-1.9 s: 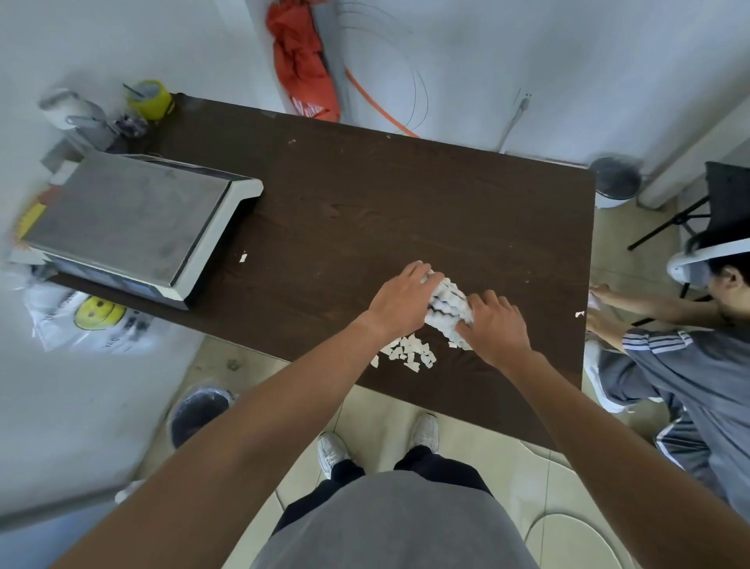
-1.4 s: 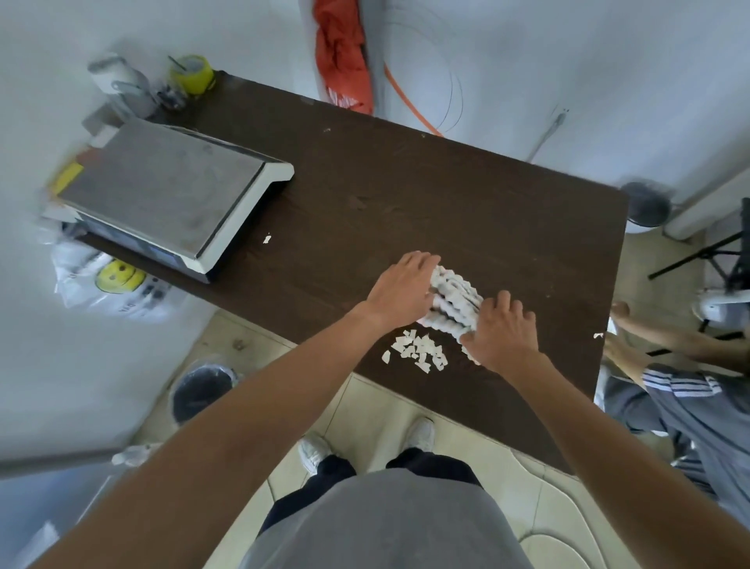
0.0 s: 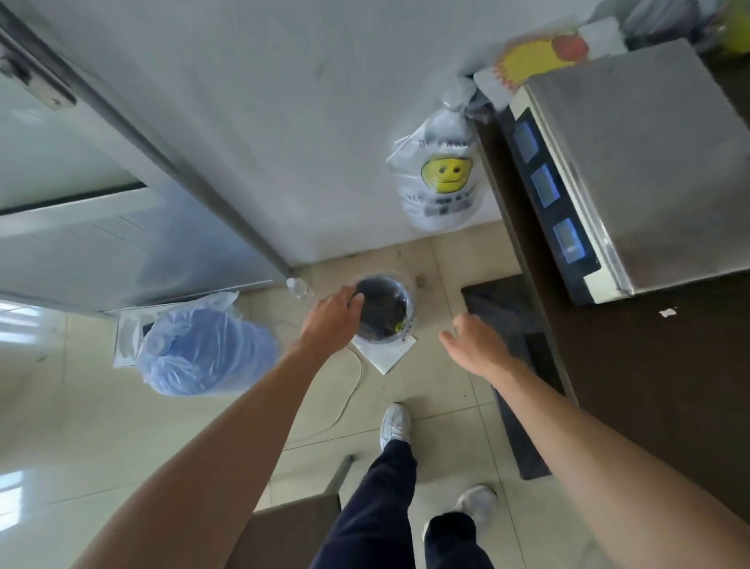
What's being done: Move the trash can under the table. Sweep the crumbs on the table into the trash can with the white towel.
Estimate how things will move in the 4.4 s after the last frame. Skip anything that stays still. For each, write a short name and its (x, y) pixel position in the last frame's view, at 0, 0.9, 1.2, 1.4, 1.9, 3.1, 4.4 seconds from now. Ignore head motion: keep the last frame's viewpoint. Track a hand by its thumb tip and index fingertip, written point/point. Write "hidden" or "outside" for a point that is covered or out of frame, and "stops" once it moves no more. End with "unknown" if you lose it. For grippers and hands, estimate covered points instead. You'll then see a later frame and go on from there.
round trash can with clear liner: (382, 309) (382, 309) (376, 309) (372, 304) (373, 297) (528, 517) outside
left hand: (359, 296)/(356, 293) (364, 330)/(358, 318) (357, 326)/(357, 321) (349, 325)/(352, 318) (349, 327)/(349, 318) (460, 509)/(441, 462) outside
right hand: (442, 331)/(456, 331) (410, 340)/(413, 342) (408, 330)/(407, 330) (405, 326)/(402, 323) (408, 320)/(409, 326) outside outside

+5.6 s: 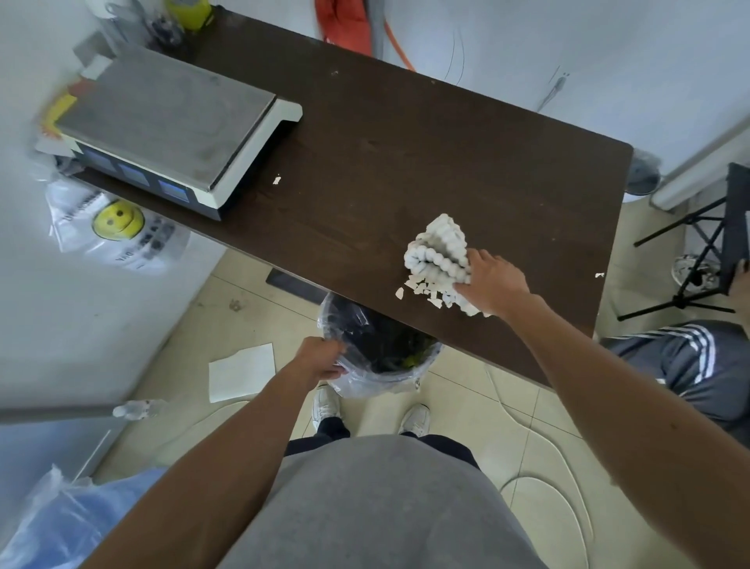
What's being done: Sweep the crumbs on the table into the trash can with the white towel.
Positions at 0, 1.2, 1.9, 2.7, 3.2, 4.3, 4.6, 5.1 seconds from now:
white ribbed towel: (443, 258) (401, 287) (389, 321) (427, 306) (409, 310) (447, 281) (445, 287) (491, 289)
round trash can with clear liner: (380, 343) (385, 342) (384, 354) (381, 347) (381, 350) (394, 351) (400, 355) (405, 357)
pile of white crumbs: (431, 292) (401, 356) stops
left hand: (342, 347)/(339, 353) (346, 345)/(349, 350) (350, 346)/(354, 354) (348, 348)/(350, 354) (350, 350)/(354, 356) (354, 353)/(355, 357) (357, 354)/(360, 359) (368, 357)/(368, 360)
right hand: (454, 284)/(468, 255) (424, 306)/(424, 279) (413, 333)/(416, 320) (430, 316)/(436, 311) (413, 329)/(433, 318) (456, 309)/(475, 290) (455, 315)/(471, 294) (495, 318)/(517, 296)

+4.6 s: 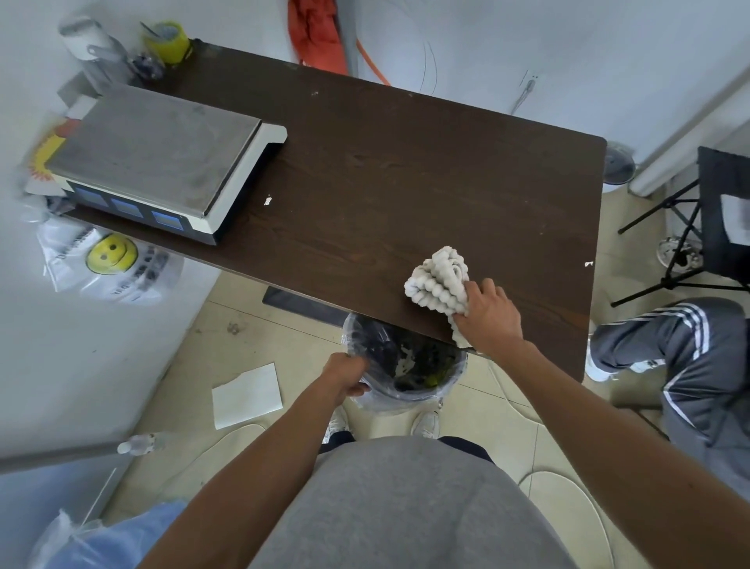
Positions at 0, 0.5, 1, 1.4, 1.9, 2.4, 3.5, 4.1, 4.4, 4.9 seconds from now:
white ribbed towel: (442, 289) (486, 287) (471, 304) (458, 273) (398, 327) (411, 319) (438, 334) (427, 337) (405, 337) (394, 345)
round trash can with clear liner: (404, 360) (409, 361) (416, 365) (410, 363) (388, 366) (398, 363) (395, 362) (399, 369) (404, 379) (406, 389)
left hand: (362, 363)/(365, 368) (373, 365)/(373, 368) (384, 369)/(383, 372) (377, 374)/(377, 374) (361, 373)/(363, 376) (365, 373)/(368, 377) (363, 368)/(365, 369) (370, 368)/(371, 370) (386, 368)/(381, 369) (387, 367)/(383, 368)
right hand: (454, 315)/(467, 293) (493, 315)/(511, 291) (472, 334)/(495, 315) (465, 300)/(484, 284) (417, 339)/(426, 336) (437, 336)/(438, 316) (449, 340)/(461, 344) (434, 337)/(452, 347) (413, 344)/(434, 343) (402, 356)/(420, 346)

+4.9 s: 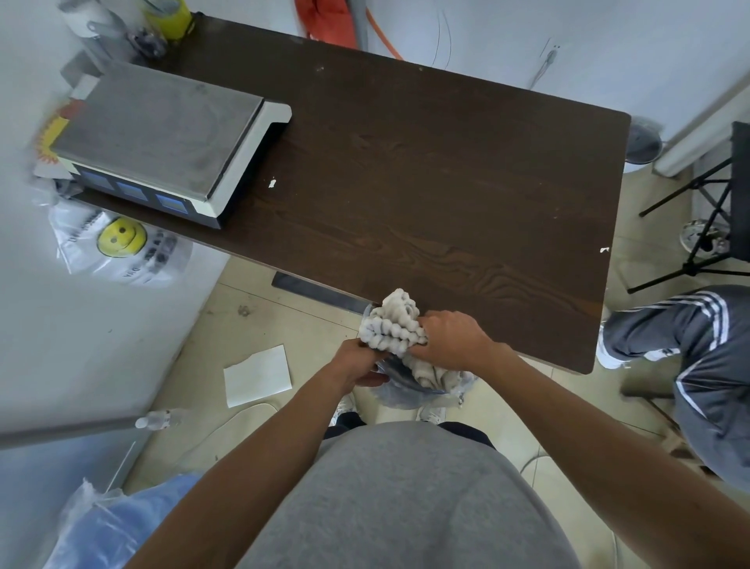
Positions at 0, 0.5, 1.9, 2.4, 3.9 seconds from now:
white ribbed towel: (398, 332) (434, 316) (472, 304) (460, 316) (519, 289)
round trash can with clear liner: (410, 375) (411, 355) (426, 356) stops
right hand: (406, 343)/(425, 333) (442, 318)/(467, 325) (502, 323)/(499, 306) (490, 325)/(482, 308) (511, 308)/(540, 307)

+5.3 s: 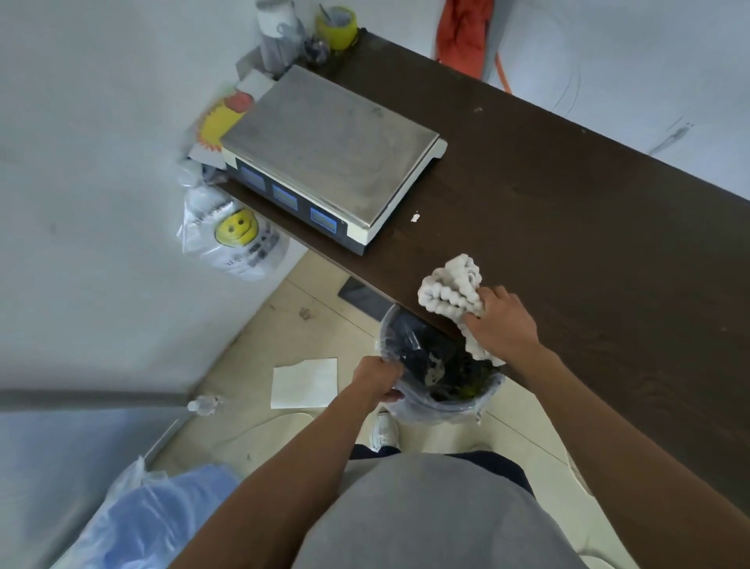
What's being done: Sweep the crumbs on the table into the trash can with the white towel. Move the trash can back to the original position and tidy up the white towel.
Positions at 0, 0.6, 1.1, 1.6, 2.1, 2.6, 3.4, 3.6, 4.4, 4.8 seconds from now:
white ribbed towel: (457, 297) (447, 339) (431, 308) (408, 312) (441, 306) (470, 283) (482, 295) stops
round trash can with clear liner: (437, 364) (452, 379) (429, 358) (415, 351) (428, 352) (419, 355) (379, 361) (354, 371) (305, 377) (299, 366)
left hand: (400, 369)/(399, 376) (413, 380)/(411, 385) (391, 378)/(391, 377) (381, 378)/(384, 377) (390, 384)/(392, 384) (375, 398)/(380, 395) (344, 427)/(351, 429) (325, 449)/(335, 454) (273, 457)/(280, 452) (259, 406)/(266, 410)
right hand: (467, 314)/(478, 296) (471, 347)/(474, 341) (446, 314)/(453, 307) (433, 329)/(430, 302) (470, 332)/(468, 306) (482, 314)/(498, 287) (420, 359)/(413, 320) (413, 392)/(399, 342) (342, 372)/(346, 368) (321, 351)/(324, 350)

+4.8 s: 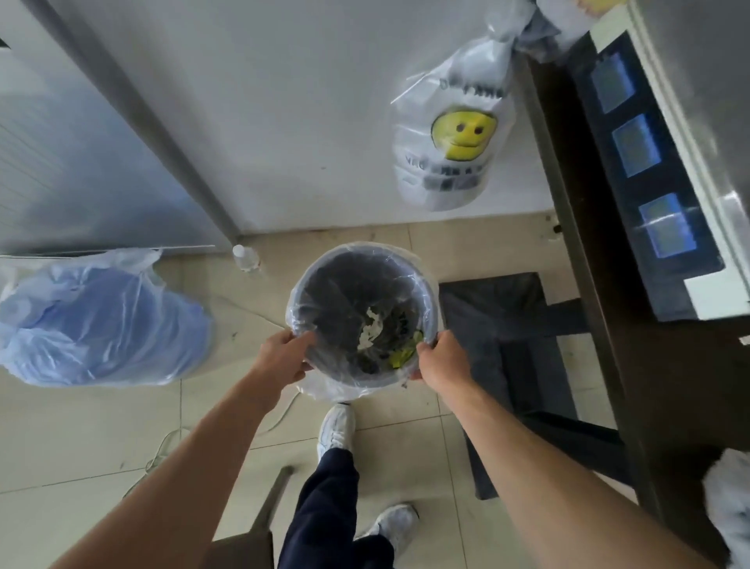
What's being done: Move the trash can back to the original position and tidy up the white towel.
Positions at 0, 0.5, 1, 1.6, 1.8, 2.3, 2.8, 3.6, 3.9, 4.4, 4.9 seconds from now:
white ribbed towel: (731, 504) (731, 504) (731, 504) (731, 504) (731, 504) (731, 504) (731, 504) (731, 504) (710, 517) (725, 510) outside
left hand: (316, 334)/(316, 344) (336, 338)/(333, 337) (335, 342)/(335, 333) (336, 308)/(340, 294) (349, 277)/(352, 260) (453, 62)/(453, 62) unknown
right hand: (423, 343)/(425, 343) (412, 335)/(412, 331) (405, 327)/(405, 324) (406, 295)/(412, 298) (404, 270)/(406, 270) (515, 98)/(512, 73) unknown

